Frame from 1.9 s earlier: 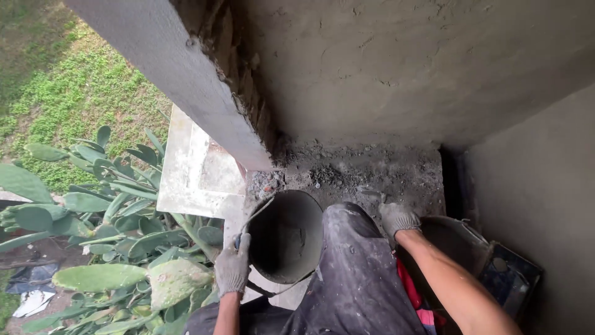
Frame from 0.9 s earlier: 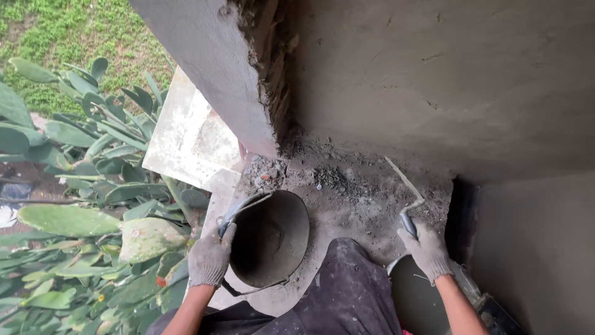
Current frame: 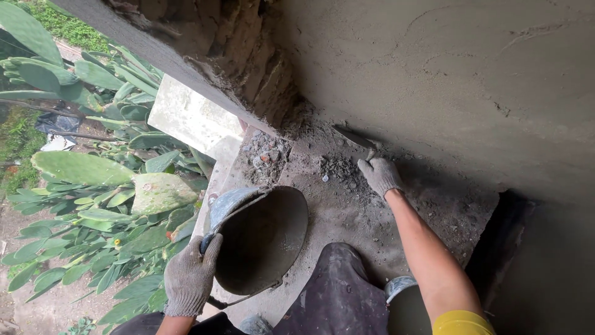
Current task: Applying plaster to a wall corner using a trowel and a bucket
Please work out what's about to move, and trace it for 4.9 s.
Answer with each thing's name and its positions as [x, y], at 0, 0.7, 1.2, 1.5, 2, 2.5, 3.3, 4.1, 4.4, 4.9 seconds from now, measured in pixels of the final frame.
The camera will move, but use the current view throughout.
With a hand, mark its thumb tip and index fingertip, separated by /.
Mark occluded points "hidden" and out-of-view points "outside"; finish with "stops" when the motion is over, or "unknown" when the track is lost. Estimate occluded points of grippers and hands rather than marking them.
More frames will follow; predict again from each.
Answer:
small mortar bucket with wire handle: [258, 239] [258, 242] [258, 243] [259, 242] [255, 241] [244, 249] [222, 250] [229, 249] stops
pointed steel trowel: [361, 142] [405, 146] [395, 147] [376, 138] [433, 197] [322, 254] [257, 244] [302, 203] [380, 239] [267, 217]
left hand: [219, 241]/[206, 254] [220, 243]/[212, 259] [220, 245]/[210, 260] [220, 243]/[210, 260] [213, 241]/[205, 252] [197, 235]/[195, 238] [192, 246]/[184, 248] [183, 234]/[178, 246] [171, 237]/[172, 261] [184, 233]/[178, 255]
right hand: [359, 160]/[370, 177] [402, 165]/[405, 178] [393, 165]/[398, 178] [376, 162]/[381, 174] [426, 234]/[428, 245] [332, 288]/[349, 289] [260, 259]/[278, 249] [301, 238]/[294, 231] [323, 241]/[322, 238] [246, 255]/[259, 274]

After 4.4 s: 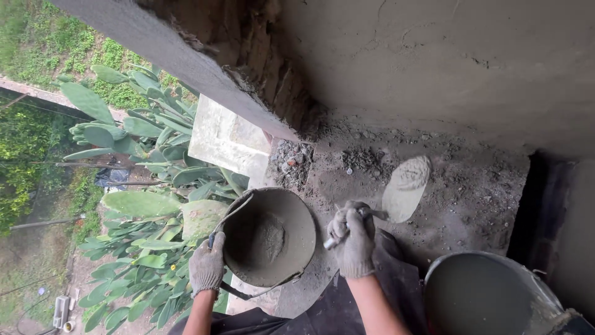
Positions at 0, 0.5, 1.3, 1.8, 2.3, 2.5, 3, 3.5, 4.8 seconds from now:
small mortar bucket with wire handle: [268, 237] [271, 235] [267, 247] [273, 243] [274, 243] [272, 247] [272, 244] [265, 248] [282, 242]
pointed steel trowel: [399, 200] [298, 201] [295, 245] [281, 253] [424, 231] [341, 163] [314, 231] [302, 235] [418, 217]
left hand: [221, 232]/[225, 254] [232, 225]/[229, 247] [252, 240]/[241, 247] [230, 233]/[228, 244] [236, 237]/[235, 257] [239, 239]/[235, 255] [239, 227]/[236, 241] [249, 239]/[240, 250] [234, 237]/[235, 254]
right hand: [348, 210]/[347, 208] [285, 236]/[298, 251] [303, 259]/[314, 251] [297, 270]/[301, 286] [361, 237]/[344, 249] [300, 174]/[306, 184] [324, 267]/[339, 269] [303, 245]/[316, 240] [373, 237]/[354, 244]

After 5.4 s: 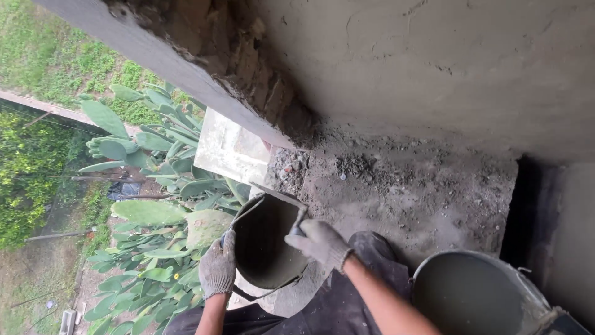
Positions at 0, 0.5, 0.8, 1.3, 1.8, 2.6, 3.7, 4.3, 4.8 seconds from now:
pointed steel trowel: [294, 203] [306, 144] [300, 132] [295, 116] [272, 145] [262, 172] [271, 139] [283, 157] [266, 151]
left hand: [231, 231]/[231, 243] [238, 242]/[238, 259] [237, 240]/[236, 249] [241, 241]/[240, 258] [240, 240]/[240, 259] [239, 244]/[238, 255] [240, 249]/[239, 264] [240, 248]/[238, 257] [240, 247]/[238, 262]
right hand: [286, 238]/[300, 247] [310, 156]/[306, 164] [298, 146]/[296, 154] [289, 130]/[293, 138] [284, 163]/[286, 177] [264, 192]/[268, 207] [258, 154]/[254, 154] [287, 167]/[276, 170] [276, 170]/[275, 175]

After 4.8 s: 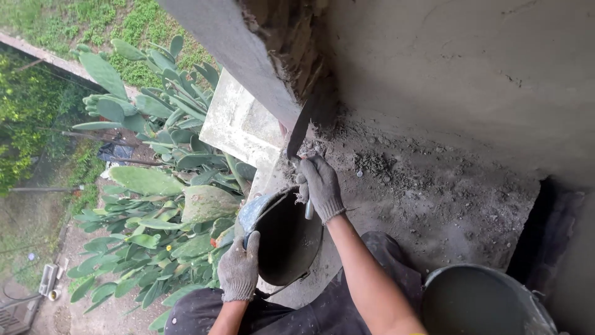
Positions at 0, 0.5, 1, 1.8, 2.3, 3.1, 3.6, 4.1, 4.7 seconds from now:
small mortar bucket with wire handle: [283, 235] [283, 237] [280, 239] [280, 238] [274, 247] [282, 240] [288, 238] [292, 235] [287, 233]
pointed steel trowel: [297, 140] [305, 149] [304, 142] [273, 123] [298, 150] [298, 136] [324, 140] [309, 115] [333, 151]
right hand: [304, 161]/[302, 167] [308, 162]/[298, 162] [295, 160]/[291, 177] [257, 135]/[256, 124] [295, 158]/[286, 163] [301, 151]/[292, 155] [329, 150]/[321, 157] [315, 139]/[318, 149] [337, 165]/[337, 173]

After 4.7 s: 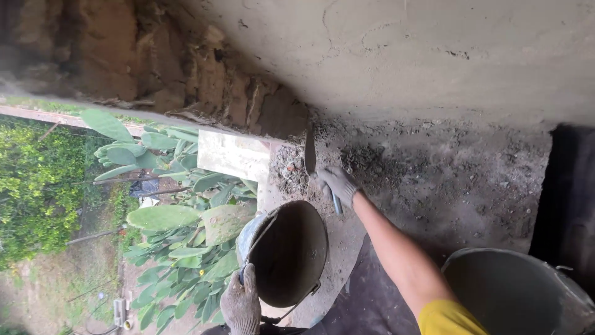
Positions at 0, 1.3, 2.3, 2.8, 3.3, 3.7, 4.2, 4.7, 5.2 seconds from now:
small mortar bucket with wire handle: [284, 253] [282, 256] [260, 281] [265, 267] [269, 267] [268, 269] [269, 267] [268, 264] [270, 261]
pointed steel trowel: [310, 158] [268, 175] [301, 229] [297, 259] [299, 245] [303, 249] [290, 277] [283, 259] [386, 214]
left hand: [249, 267]/[250, 279] [243, 258]/[243, 266] [235, 270]/[236, 277] [241, 265]/[236, 270] [243, 265]/[238, 274] [243, 267]/[239, 276] [245, 267]/[240, 273] [221, 264]/[232, 268] [233, 256]/[238, 270]
right hand: [317, 172]/[319, 180] [286, 195]/[295, 216] [314, 248]/[333, 242] [300, 273]/[313, 268] [308, 258]/[320, 254] [318, 264]/[328, 262] [297, 290]/[314, 285] [304, 272]/[307, 285] [335, 227]/[337, 232]

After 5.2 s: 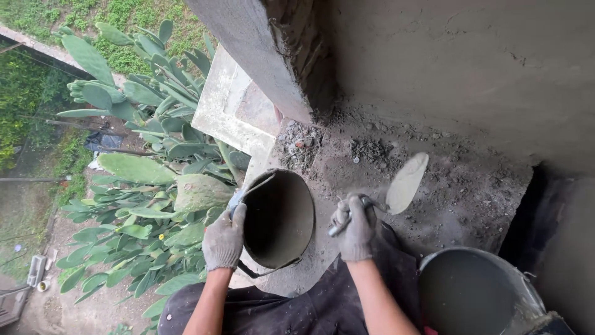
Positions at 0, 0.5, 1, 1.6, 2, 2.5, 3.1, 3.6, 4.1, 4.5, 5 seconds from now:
small mortar bucket with wire handle: [274, 219] [276, 214] [274, 229] stops
pointed steel trowel: [400, 194] [365, 146] [323, 140] [300, 124] [305, 133] [300, 130] [324, 147] [311, 128] [300, 131] [304, 134] [286, 128]
left hand: [242, 204]/[238, 221] [240, 202]/[240, 217] [247, 242]/[245, 249] [242, 247]/[241, 257] [240, 251]/[239, 264] [237, 249]/[237, 258] [241, 247]/[243, 249] [241, 244]/[239, 254] [243, 243]/[241, 248] [242, 245]/[240, 256] [239, 243]/[240, 251]
right hand: [348, 197]/[349, 202] [338, 167]/[347, 181] [326, 151]/[323, 159] [302, 140]/[295, 146] [306, 143]/[298, 148] [297, 144]/[289, 144] [326, 162]/[318, 166] [319, 137]/[312, 146] [307, 143]/[296, 145] [309, 145]/[300, 152] [282, 145]/[273, 135]

